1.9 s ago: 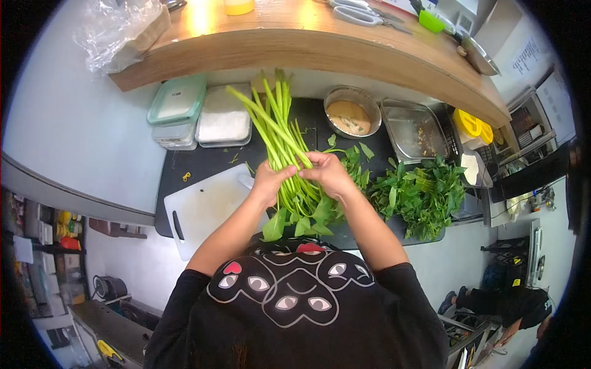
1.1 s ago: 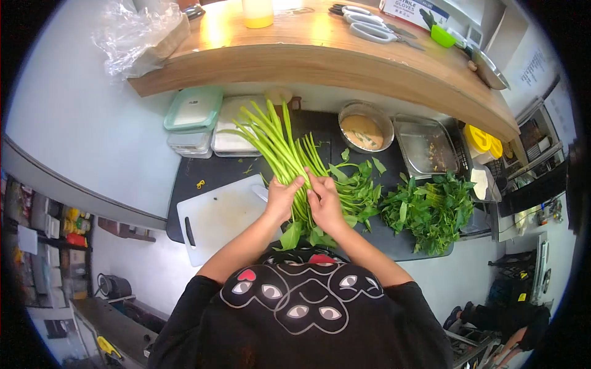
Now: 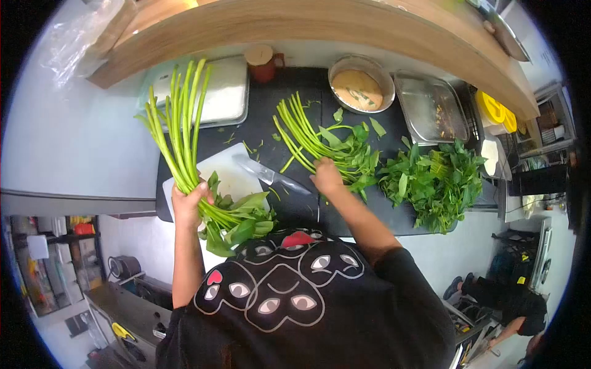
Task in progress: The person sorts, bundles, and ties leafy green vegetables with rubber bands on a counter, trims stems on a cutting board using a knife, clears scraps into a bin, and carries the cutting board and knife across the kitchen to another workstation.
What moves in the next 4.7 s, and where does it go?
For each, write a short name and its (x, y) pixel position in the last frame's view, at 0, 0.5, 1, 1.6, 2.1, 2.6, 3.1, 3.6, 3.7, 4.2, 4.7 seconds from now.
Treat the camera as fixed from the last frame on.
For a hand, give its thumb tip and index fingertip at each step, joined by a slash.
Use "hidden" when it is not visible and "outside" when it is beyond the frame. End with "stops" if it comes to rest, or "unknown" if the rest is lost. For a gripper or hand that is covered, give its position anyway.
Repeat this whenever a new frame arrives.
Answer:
large bunch of water spinach: (192, 184) (248, 156) (283, 151) (234, 169) (205, 183) (240, 169) (234, 165) (267, 155) (272, 160) (259, 161) (261, 168)
small bunch of water spinach: (331, 152) (331, 152) (331, 152) (331, 152) (327, 152) (336, 153) (334, 157) (314, 160) (290, 170) hidden hidden
left hand: (207, 184)/(200, 173) (267, 158)/(257, 145) (302, 163)/(296, 147) (251, 167)/(243, 160) (223, 184)/(214, 169) (258, 171)/(250, 157) (254, 172)/(246, 158) (287, 161)/(281, 150) (292, 168)/(285, 150) (273, 166)/(266, 152) (277, 174)/(273, 158)
right hand: (316, 171)/(316, 167) (350, 146)/(347, 137) (299, 177)/(295, 161) (293, 188)/(286, 180) (321, 158)/(323, 150) (328, 153)/(333, 140) (328, 159)/(332, 146) (313, 165)/(313, 146) (297, 174)/(299, 151) (282, 188)/(292, 172) (272, 185)/(280, 162)

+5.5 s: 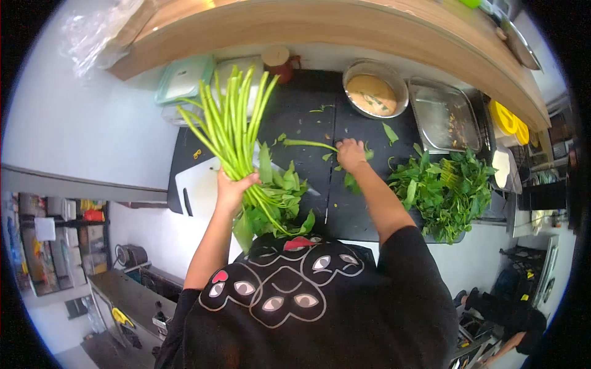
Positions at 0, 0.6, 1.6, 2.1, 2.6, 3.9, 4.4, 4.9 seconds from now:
large bunch of water spinach: (242, 173) (277, 171) (269, 179) (263, 183) (223, 169) (239, 182) (230, 185) (191, 200)
single water spinach stalk: (331, 148) (298, 148) hidden hidden hidden hidden hidden hidden
kitchen knife: (312, 191) (312, 191) (312, 191) (312, 191) (282, 178) (255, 185) (258, 184) (296, 206)
left hand: (257, 175)/(247, 162) (290, 167)/(282, 150) (276, 179)/(281, 168) (272, 191)/(274, 174) (226, 187)/(225, 164) (240, 188)/(242, 183) (239, 188)/(241, 183) (207, 186)/(206, 178)
right hand: (341, 151)/(342, 145) (299, 184)/(304, 163) (259, 204)/(269, 188) (250, 211)/(270, 200) (295, 187)/(295, 177) (267, 210)/(259, 190) (266, 207)/(259, 187) (308, 223)/(296, 209)

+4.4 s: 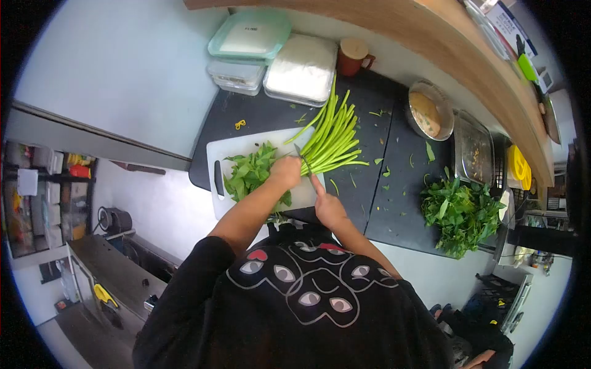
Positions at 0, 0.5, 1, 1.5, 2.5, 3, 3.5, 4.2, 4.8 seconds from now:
large bunch of water spinach: (282, 169) (243, 180) (351, 181) (366, 184) (377, 164) (380, 171) (401, 182) (407, 190) (388, 193)
kitchen knife: (309, 173) (348, 204) (411, 194) stops
yellow rubber band: (240, 124) (240, 124) (240, 124) (240, 124) (302, 136) (351, 149) (383, 162) (377, 164) (382, 168)
left hand: (294, 174)/(294, 168) (269, 167)/(265, 156) (365, 173)/(363, 150) (375, 182)/(381, 138) (243, 122)/(242, 120) (350, 145)/(350, 142) (373, 158)/(368, 153) (391, 171)/(381, 117) (401, 186)/(406, 139)
right hand: (320, 199)/(317, 178) (365, 223)/(357, 208) (368, 195)/(394, 132) (346, 196)/(350, 157) (361, 155)/(367, 148) (367, 157)/(375, 145) (390, 161)/(396, 154) (397, 171)/(407, 154) (374, 190)/(374, 175)

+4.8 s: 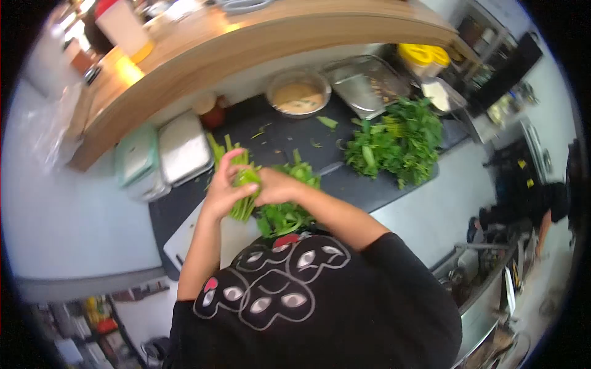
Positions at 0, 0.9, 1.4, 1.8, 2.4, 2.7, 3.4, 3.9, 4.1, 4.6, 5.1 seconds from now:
large bunch of water spinach: (275, 196) (296, 177) (283, 181) (280, 181) (281, 180) (278, 170) (295, 154) (286, 168) (275, 179) (263, 177) (285, 190)
yellow rubber band: (234, 189) (250, 185) (252, 173) (259, 166) (262, 164) (241, 163) (236, 163) (244, 187) (257, 178) (238, 155) (248, 172)
left hand: (256, 189)/(240, 151) (262, 203)/(259, 157) (258, 181)/(245, 148) (238, 164)/(240, 159) (246, 177)/(239, 180) (225, 189)/(231, 168) (250, 163)/(240, 146) (246, 164)/(251, 169) (237, 156)/(245, 160) (240, 156)/(225, 134) (259, 179)/(253, 152)
right hand: (257, 204)/(254, 191) (265, 193)/(265, 178) (259, 186)/(256, 155) (262, 175)/(261, 155) (268, 171)/(265, 159) (263, 158)/(262, 148) (264, 161)/(260, 142) (261, 185)/(254, 172) (254, 185)/(252, 161) (247, 164)/(249, 152) (264, 195)/(262, 182)

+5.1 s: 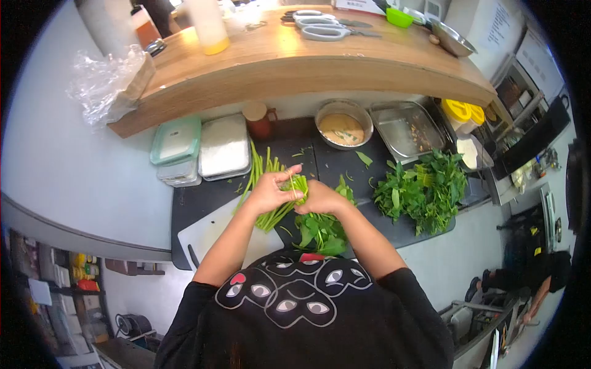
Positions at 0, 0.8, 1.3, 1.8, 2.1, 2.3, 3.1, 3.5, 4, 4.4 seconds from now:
large bunch of water spinach: (319, 212) (328, 216) (406, 210) stops
bunch of cut green stems: (266, 180) (266, 180) (266, 180) (277, 173) (275, 168) (277, 170) (202, 335) (244, 318) hidden hidden
kitchen knife: (363, 201) (363, 201) (363, 201) (363, 201) (330, 197) (328, 198) (312, 215) (311, 212) (310, 204) (309, 206)
yellow rubber band: (295, 187) (298, 206) hidden hidden hidden hidden hidden hidden hidden hidden
left hand: (299, 196)/(299, 170) (295, 186)/(300, 190) (271, 210)/(247, 178) (277, 211)/(268, 180) (271, 202)/(269, 179) (273, 204)/(270, 179) (232, 344)/(208, 336) (260, 335)/(251, 320) (268, 266)/(260, 255) (195, 283)/(203, 281)
right hand: (299, 211)/(298, 200) (297, 223)/(303, 193) (368, 215)/(379, 191) (353, 205)/(350, 197) (353, 199)/(351, 195) (353, 200)/(350, 194) (338, 221)/(338, 209) (335, 220)/(335, 209) (336, 218)/(335, 208) (326, 227)/(331, 219)

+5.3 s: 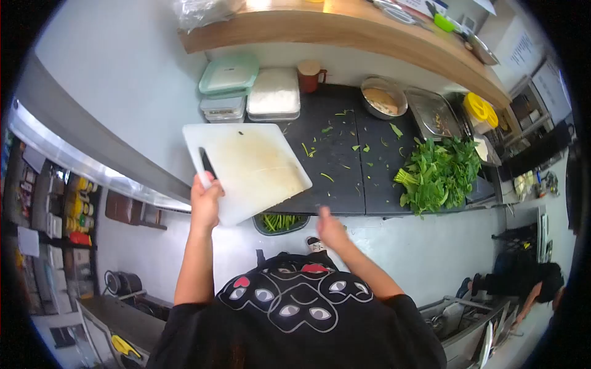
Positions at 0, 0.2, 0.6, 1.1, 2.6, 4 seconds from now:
white cutting board: (248, 169) (243, 170) (247, 182) (240, 189) (512, 246) (545, 214)
kitchen knife: (321, 208) (295, 184) (281, 188) (306, 199) (501, 268) (539, 228)
left hand: (219, 185)/(213, 176) (215, 186)/(211, 179) (216, 196)/(213, 186) (205, 196)/(202, 185) (509, 234)/(510, 229) (534, 215)/(535, 211)
right hand: (320, 220)/(322, 211) (307, 214)/(311, 203) (296, 221)/(300, 209) (307, 231)/(312, 223) (495, 282)/(496, 281) (538, 233)/(537, 228)

